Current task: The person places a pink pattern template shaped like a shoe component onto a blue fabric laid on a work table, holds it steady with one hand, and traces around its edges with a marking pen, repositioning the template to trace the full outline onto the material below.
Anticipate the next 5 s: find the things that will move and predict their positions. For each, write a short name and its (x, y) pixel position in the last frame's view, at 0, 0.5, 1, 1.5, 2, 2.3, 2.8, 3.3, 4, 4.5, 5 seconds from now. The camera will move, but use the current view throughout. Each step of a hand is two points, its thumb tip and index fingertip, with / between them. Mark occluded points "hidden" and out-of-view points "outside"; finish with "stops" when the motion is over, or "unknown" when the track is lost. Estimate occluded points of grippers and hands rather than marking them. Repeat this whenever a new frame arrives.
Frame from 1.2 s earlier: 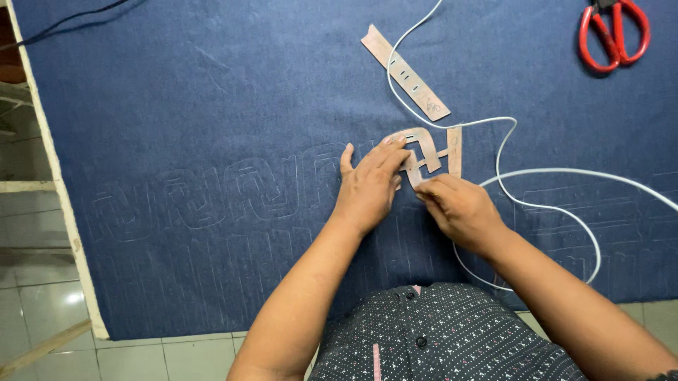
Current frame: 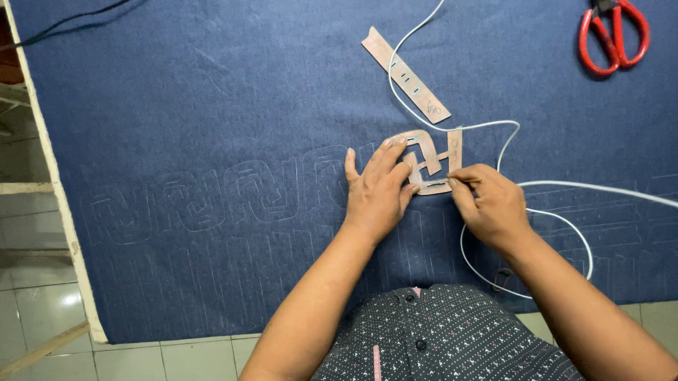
pink interlocking pattern template: (428, 162) (418, 161) (422, 152) (409, 157) (446, 181) (462, 170) (396, 184) (476, 153) (483, 145) stops
white cable: (500, 169) (500, 169) (500, 169) (500, 169) (500, 169) (500, 169) (544, 145) (671, 120) stops
small yellow marking pen: (449, 180) hidden hidden hidden hidden hidden hidden (522, 144) (530, 123) (530, 120) hidden
left hand: (414, 187)/(409, 169) (411, 187)/(410, 164) (412, 183)/(406, 157) (396, 166)/(373, 138) (438, 206)/(428, 193) (466, 198)/(463, 193) (408, 209)/(410, 206) (456, 204)/(452, 203) (445, 187)/(443, 166) stops
right hand: (452, 179)/(453, 175) (419, 142)/(419, 136) (436, 182)/(425, 178) (560, 267)/(541, 254) (604, 226)/(589, 220) (550, 304)/(501, 262) (505, 154)/(508, 132) (506, 159)/(501, 150) (525, 140)/(523, 110) (525, 138)/(522, 103) (526, 138)/(520, 102)

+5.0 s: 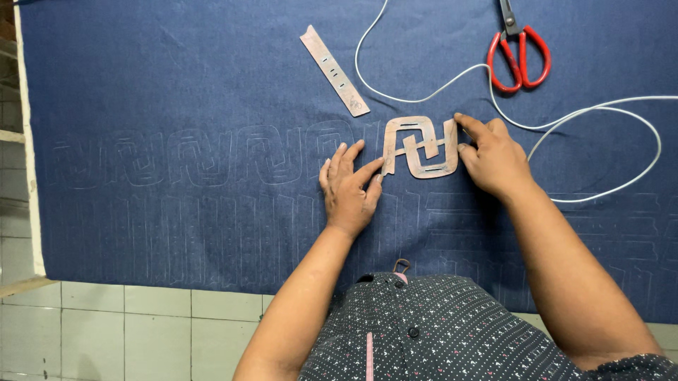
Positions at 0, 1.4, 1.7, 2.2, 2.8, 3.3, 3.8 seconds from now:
left hand: (379, 180)/(381, 161) (381, 181)/(381, 169) (378, 182)/(384, 165) (433, 188)/(419, 154) (445, 197)/(434, 169) (437, 191)/(409, 148) (428, 176)/(422, 157)
right hand: (461, 150)/(459, 117) (461, 153)/(458, 121) (460, 153)/(459, 120) (446, 137)/(444, 121) (382, 169)/(384, 166) (398, 127)/(395, 122) (435, 127)/(435, 122)

